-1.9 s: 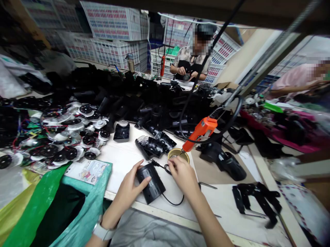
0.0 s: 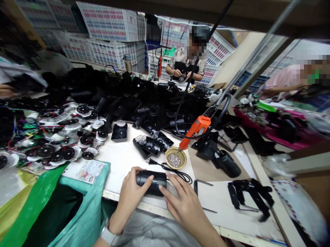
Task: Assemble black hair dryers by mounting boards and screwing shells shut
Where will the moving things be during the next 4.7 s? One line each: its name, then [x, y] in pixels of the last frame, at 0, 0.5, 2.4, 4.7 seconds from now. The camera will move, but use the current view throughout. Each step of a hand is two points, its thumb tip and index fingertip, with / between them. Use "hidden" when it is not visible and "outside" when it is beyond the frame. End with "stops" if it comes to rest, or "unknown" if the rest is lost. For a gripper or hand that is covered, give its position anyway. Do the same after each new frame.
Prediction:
black cylindrical housing with power cord: [152, 183] [154, 197] [154, 195] [157, 188]
orange electric screwdriver: [195, 131] [192, 129] hidden [204, 197]
left hand: [151, 174]/[143, 171] [153, 207]/[146, 180] [154, 195]/[146, 179] [156, 186]/[149, 183]
right hand: [171, 197]/[161, 187] [191, 139]/[186, 135] unknown

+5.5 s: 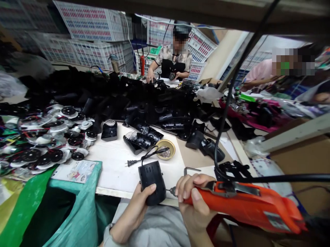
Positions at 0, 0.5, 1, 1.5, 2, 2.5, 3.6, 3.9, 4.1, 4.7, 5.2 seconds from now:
black cylindrical housing with power cord: [153, 183] [154, 182] [153, 181] [147, 182] [144, 176] [137, 177] [137, 176] [142, 177] [144, 176] [146, 176] [143, 177]
orange electric screwdriver: [237, 203] [215, 198] [199, 189] [209, 161] [170, 121] stops
black U-shaped bracket: [187, 171] [187, 171] [187, 171] [187, 171] [187, 171] [192, 176] [149, 171] [148, 174] [149, 174] [151, 174] [153, 179]
left hand: [156, 183]/[154, 177] [159, 181]/[153, 177] [157, 177]/[154, 176] [146, 180]/[156, 181] [147, 189]/[141, 164] [129, 170]/[142, 170] [140, 188]/[133, 161] [142, 188]/[138, 161] [143, 187]/[138, 161] [146, 185]/[141, 159] [144, 185]/[140, 164]
right hand: [194, 184]/[197, 183] [180, 181]/[183, 182] [173, 177]/[176, 179] [180, 163]/[182, 158] [196, 155]/[199, 153] [190, 174]/[192, 171] [150, 176]/[145, 165] [148, 177]/[143, 168] [151, 176]/[145, 168] [151, 175]/[147, 168] [172, 137]/[174, 129]

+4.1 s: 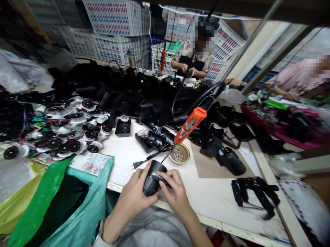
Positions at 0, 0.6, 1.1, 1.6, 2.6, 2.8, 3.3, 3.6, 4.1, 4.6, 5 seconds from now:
orange electric screwdriver: [191, 124] [191, 124] [191, 125] [218, 128] [242, 163] [244, 164] [227, 165] [243, 171] [241, 188] [229, 188] [221, 176]
black U-shaped bracket: [161, 179] [163, 179] [164, 183] [162, 186] [163, 181] stops
left hand: [153, 190]/[149, 161] [156, 188]/[153, 161] [154, 189]/[152, 166] [154, 164]/[157, 153] [188, 156]/[184, 154] [187, 151]/[187, 153] [174, 148]/[179, 149] [160, 161]/[164, 162] [155, 204]/[156, 200] [156, 202]/[158, 200] [155, 195]/[153, 173]
right hand: [162, 181]/[157, 172] [162, 179]/[159, 171] [189, 143]/[192, 133] [194, 137]/[202, 134] [213, 157]/[215, 154] [213, 159]/[215, 155] [199, 164]/[200, 160] [208, 165]/[210, 165] [201, 184]/[197, 186] [193, 184]/[191, 185] [186, 168]/[186, 171]

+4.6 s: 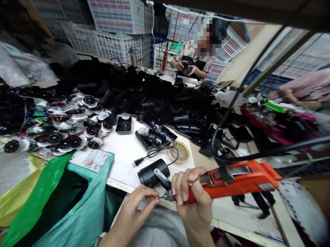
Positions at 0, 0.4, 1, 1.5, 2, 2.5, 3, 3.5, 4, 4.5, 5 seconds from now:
black cylindrical housing with power cord: [154, 174] [154, 174] [153, 175] [152, 177] [152, 163] [150, 162] [150, 161] [150, 161] [150, 161] [146, 158] [156, 175]
orange electric screwdriver: [229, 182] [225, 171] [204, 153] [175, 144] [221, 177] [188, 182] [237, 196] [239, 198] [237, 194] [244, 184] [246, 180]
black U-shaped bracket: [162, 178] [162, 178] [164, 181] [164, 184] [159, 165] [159, 165] [159, 165] [159, 165] [159, 165] [154, 153] [148, 164]
left hand: [155, 199]/[158, 196] [155, 192]/[153, 170] [151, 188]/[154, 166] [152, 187]/[154, 166] [150, 172]/[150, 153] [142, 177]/[144, 162] [160, 188]/[164, 189] [162, 196]/[158, 197] [160, 191]/[161, 179] [144, 167]/[145, 151] [155, 183]/[152, 164]
right hand: [194, 180]/[191, 181] [187, 164]/[187, 167] [171, 148]/[173, 152] [148, 149]/[153, 153] [187, 169]/[186, 170] [170, 173]/[172, 173] [206, 184]/[200, 183] [200, 188]/[196, 186] [196, 183]/[194, 183] [208, 167]/[209, 171] [206, 165]/[206, 168]

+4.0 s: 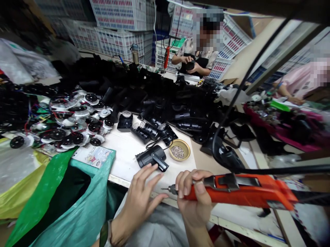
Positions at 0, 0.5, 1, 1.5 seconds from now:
black cylindrical housing with power cord: [151, 158] [147, 155] [156, 172] [156, 173]
orange electric screwdriver: [237, 191] [246, 181] [247, 177] [219, 164]
black U-shaped bracket: [160, 162] [155, 151] [148, 161] [149, 162]
left hand: [160, 187]/[162, 176] [145, 164]/[146, 148] [155, 179]/[153, 161] [156, 181]/[157, 162]
right hand: [196, 179]/[195, 179] [209, 164]/[210, 168] [206, 162]/[207, 165] [184, 153]/[185, 157]

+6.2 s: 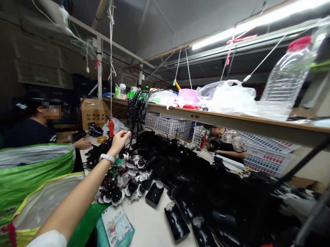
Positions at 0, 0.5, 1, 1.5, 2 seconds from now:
round lens board assembly with wires: hidden hidden hidden [120, 170] [121, 156]
left hand: [131, 133]/[130, 133] [124, 156]/[123, 152] [119, 169]/[118, 163] [116, 170]/[116, 165] [126, 161]/[119, 151]

